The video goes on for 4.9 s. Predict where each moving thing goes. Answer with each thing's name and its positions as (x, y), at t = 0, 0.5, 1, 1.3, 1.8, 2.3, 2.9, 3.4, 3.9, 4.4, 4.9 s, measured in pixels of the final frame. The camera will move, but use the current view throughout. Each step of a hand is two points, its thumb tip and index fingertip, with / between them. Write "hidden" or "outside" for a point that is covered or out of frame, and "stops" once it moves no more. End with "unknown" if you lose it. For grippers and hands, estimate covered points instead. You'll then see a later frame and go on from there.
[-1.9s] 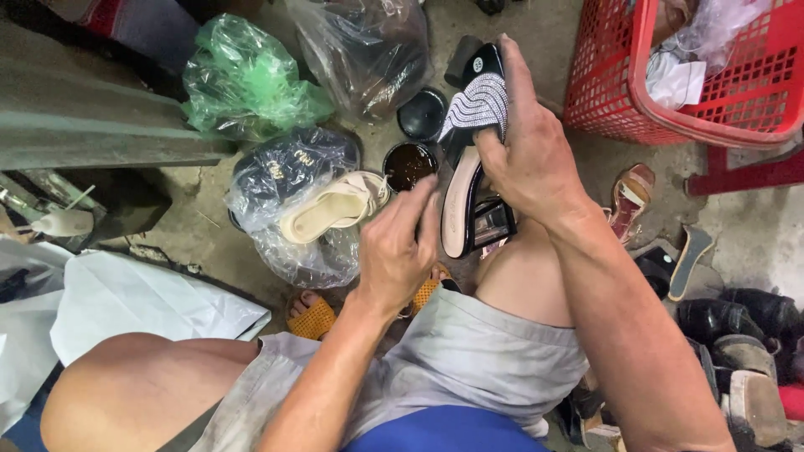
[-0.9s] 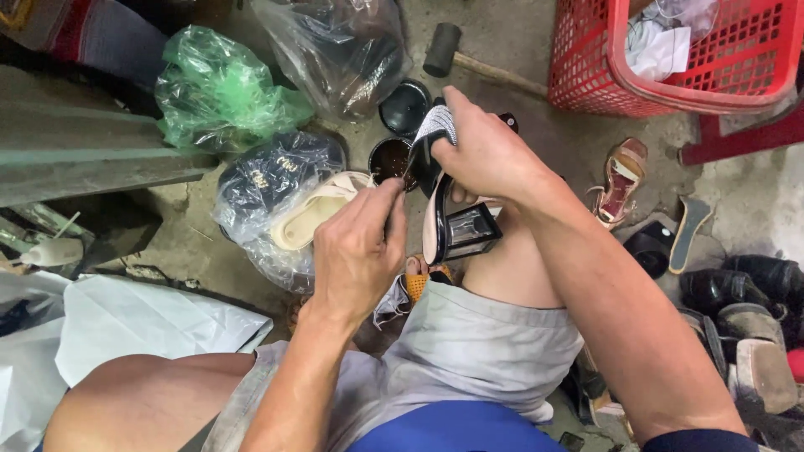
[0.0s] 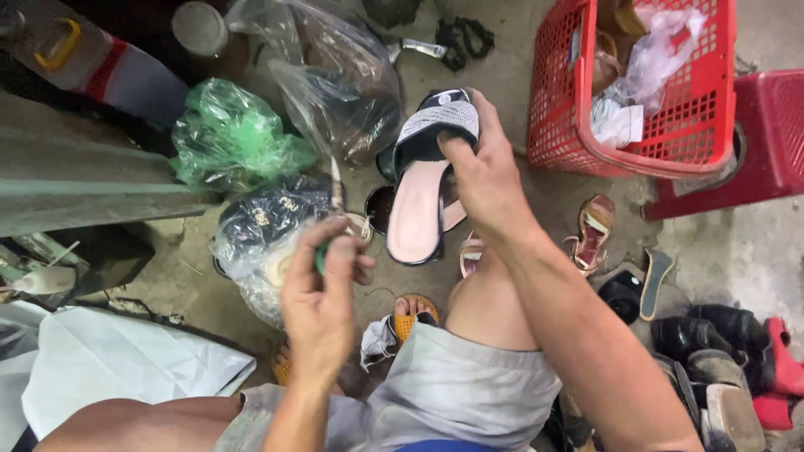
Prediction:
black heeled sandal with rhinestone strap: (425, 173) (392, 177) (393, 199) (395, 211) (361, 192) (365, 207) (391, 202) (396, 175) (370, 195) (378, 196) (444, 143)
green-handled glue brush: (335, 211) (322, 204) (373, 212) (446, 222) (268, 156) (317, 203) (343, 189) (262, 175) (297, 252) (340, 239) (368, 231)
left hand: (344, 245)/(344, 225) (398, 255)/(338, 215) (337, 276)/(369, 237) (387, 294)/(405, 259) (336, 250)/(296, 174) (349, 252)/(328, 206) (358, 238)/(352, 198) (272, 214)/(280, 191) (295, 276)/(299, 247) (358, 258)/(370, 250) (369, 243)/(372, 226)
right hand: (443, 140)/(464, 93) (411, 142)/(449, 85) (398, 206)/(386, 150) (396, 226)/(378, 185) (415, 216)/(399, 183) (400, 228)/(384, 199) (389, 237)/(392, 235) (403, 208)/(419, 216) (413, 189)/(401, 174) (427, 187)/(412, 181) (464, 171)/(459, 158)

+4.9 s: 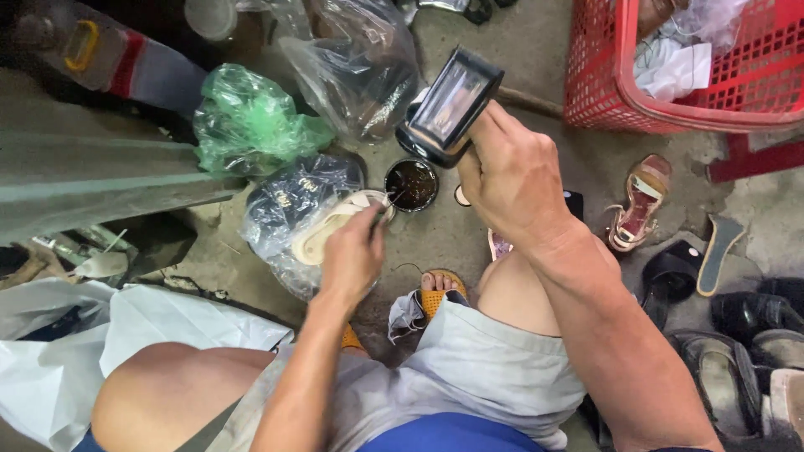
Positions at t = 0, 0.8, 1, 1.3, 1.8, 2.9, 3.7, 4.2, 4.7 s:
black heeled sandal with rhinestone strap: (446, 116) (466, 94) (472, 96) (471, 100) (432, 111) (388, 195) (392, 197) (396, 169) (396, 163)
green-handled glue brush: (382, 211) (406, 202) (410, 200) (413, 196) (355, 231) (368, 247) (369, 242) (370, 240) (355, 229)
left hand: (384, 224)/(386, 206) (413, 205)/(411, 185) (416, 209)/(413, 191) (418, 205)/(420, 192) (337, 228)/(346, 227) (379, 238)/(389, 235) (388, 232)/(390, 252) (381, 237)/(392, 230) (365, 231)/(373, 223)
right hand: (470, 145)/(464, 131) (493, 135)/(481, 119) (493, 138)/(478, 106) (495, 139)/(483, 121) (481, 151)/(467, 136) (439, 179)/(414, 165) (441, 182)/(413, 168) (453, 175)/(425, 163) (454, 181)/(423, 170)

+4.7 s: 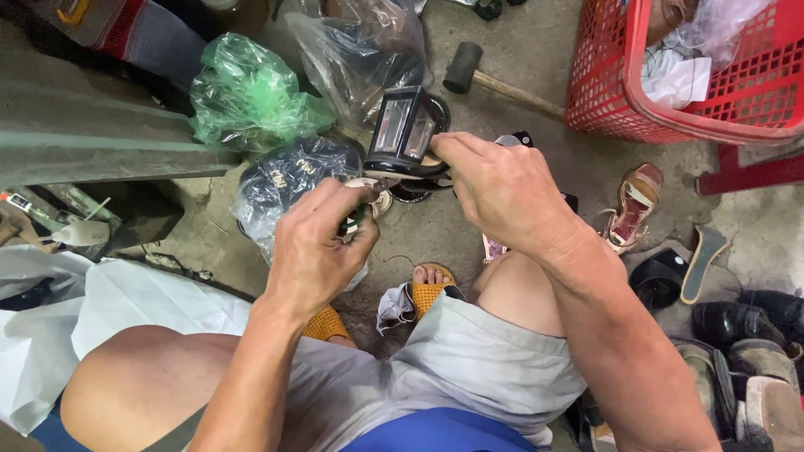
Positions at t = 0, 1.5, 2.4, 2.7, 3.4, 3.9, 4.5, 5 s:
black heeled sandal with rhinestone strap: (406, 144) (395, 161) (399, 164) (382, 186) (386, 186) (405, 143) (378, 170) (418, 205)
green-handled glue brush: (359, 208) (355, 208) (277, 234) hidden hidden hidden (321, 124) (538, 304)
left hand: (370, 211)/(378, 203) (360, 214)/(371, 209) (306, 238)/(307, 225) (339, 240)/(347, 237) (337, 239)/(350, 233) (240, 226)/(237, 205) (393, 192)/(340, 117) (463, 347)/(497, 320)
right hand: (463, 167)/(433, 154) (453, 177)/(426, 170) (432, 192)/(438, 192) (424, 202)/(407, 190) (430, 203)/(410, 194) (430, 177)/(424, 172) (407, 222)/(404, 219) (460, 159)/(390, 204)

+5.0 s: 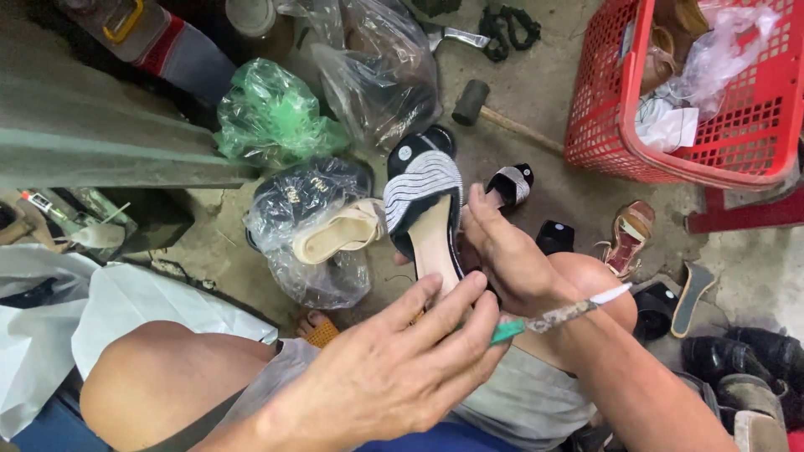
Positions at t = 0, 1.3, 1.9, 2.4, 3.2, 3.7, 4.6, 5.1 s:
black heeled sandal with rhinestone strap: (430, 226) (420, 198) (419, 200) (426, 200) (431, 189) (450, 170) (499, 134) (488, 140)
green-handled glue brush: (540, 323) (372, 234) (383, 227) (391, 234) (399, 214) (353, 256) (424, 222) (399, 217)
left hand: (469, 361)/(501, 337) (357, 269)/(361, 244) (359, 272)/(375, 240) (360, 283)/(378, 251) (377, 253)/(394, 228) (369, 250)/(371, 230) (422, 229)/(426, 205) (405, 222)/(404, 212)
right hand: (469, 185)/(401, 224) (437, 175)/(411, 188) (430, 182)/(412, 175) (434, 172)/(422, 166) (436, 159)/(434, 160) (462, 146)/(454, 139) (514, 115)/(512, 124) (501, 123)/(506, 135)

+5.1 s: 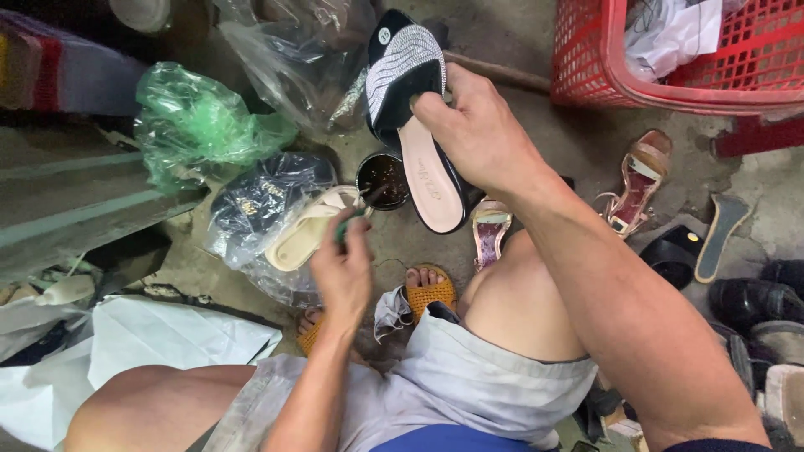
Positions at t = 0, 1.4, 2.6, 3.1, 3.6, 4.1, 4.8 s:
black heeled sandal with rhinestone strap: (415, 126) (384, 157) (366, 142) (369, 146) (373, 151) (372, 154) (380, 154)
left hand: (360, 222)/(360, 208) (353, 241)/(361, 212) (350, 218)/(345, 177) (352, 230)/(341, 201) (357, 223)/(353, 199) (356, 218)/(347, 189) (369, 217)/(358, 192)
right hand: (426, 102)/(436, 114) (395, 131)/(417, 139) (374, 117)/(373, 115) (383, 124)/(405, 131) (385, 129)/(398, 135) (383, 130)/(399, 141) (392, 129)/(417, 138)

